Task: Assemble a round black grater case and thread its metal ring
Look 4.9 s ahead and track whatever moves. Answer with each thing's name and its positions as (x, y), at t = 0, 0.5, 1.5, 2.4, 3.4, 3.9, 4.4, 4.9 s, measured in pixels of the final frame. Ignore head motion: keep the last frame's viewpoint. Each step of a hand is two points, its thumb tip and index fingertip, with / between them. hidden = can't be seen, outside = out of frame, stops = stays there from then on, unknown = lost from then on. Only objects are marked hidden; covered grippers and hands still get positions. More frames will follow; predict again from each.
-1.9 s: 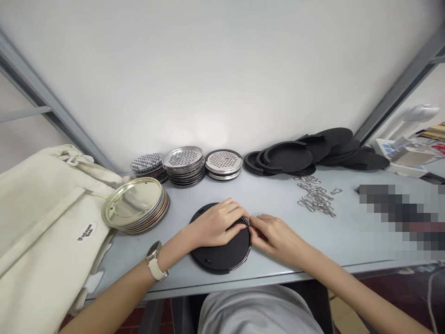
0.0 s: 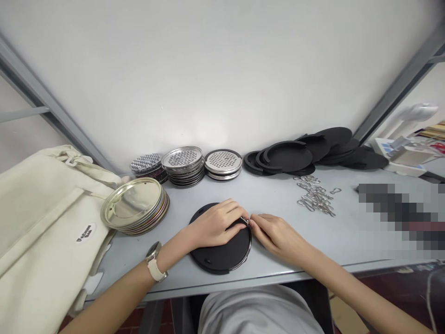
right hand: (252, 225)/(254, 234) (253, 229)/(257, 233) (252, 227)/(249, 232) (251, 227)/(248, 231) (252, 229)/(251, 234) (252, 229)/(251, 234) (251, 232)/(252, 235) (253, 236)/(251, 235)

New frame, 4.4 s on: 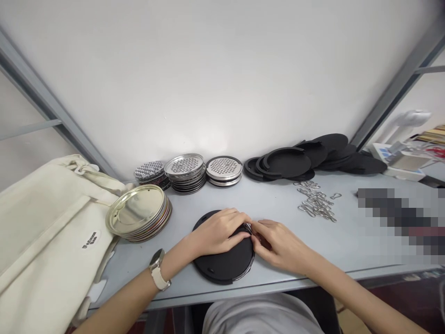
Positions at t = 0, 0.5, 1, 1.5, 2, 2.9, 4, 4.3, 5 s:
right hand: (253, 238)/(254, 241) (255, 242)/(253, 241) (253, 238)/(256, 242) (255, 233)/(258, 240) (254, 231)/(252, 236) (250, 229)/(253, 240) (251, 232)/(255, 242) stops

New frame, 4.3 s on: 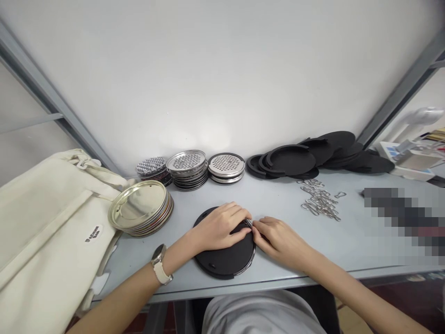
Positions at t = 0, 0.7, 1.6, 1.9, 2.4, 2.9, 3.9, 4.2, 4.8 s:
right hand: (253, 230)/(259, 241) (254, 231)/(259, 241) (254, 229)/(259, 238) (257, 228)/(259, 238) (253, 228)/(254, 236) (253, 230)/(257, 239) (252, 230)/(253, 236) stops

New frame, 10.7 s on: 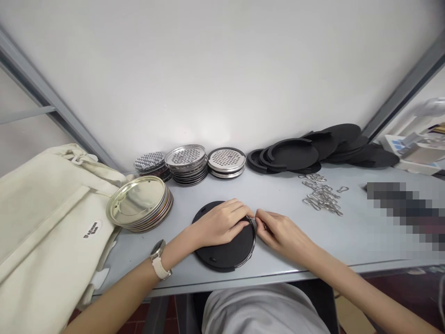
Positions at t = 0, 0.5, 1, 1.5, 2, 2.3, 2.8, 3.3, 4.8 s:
right hand: (257, 222)/(261, 232) (254, 222)/(252, 226) (253, 224)/(253, 228) (253, 225)/(254, 229) (254, 225)/(258, 232) (257, 223)/(261, 232) (253, 224)/(251, 227) (254, 225)/(256, 231) (257, 224)/(261, 233)

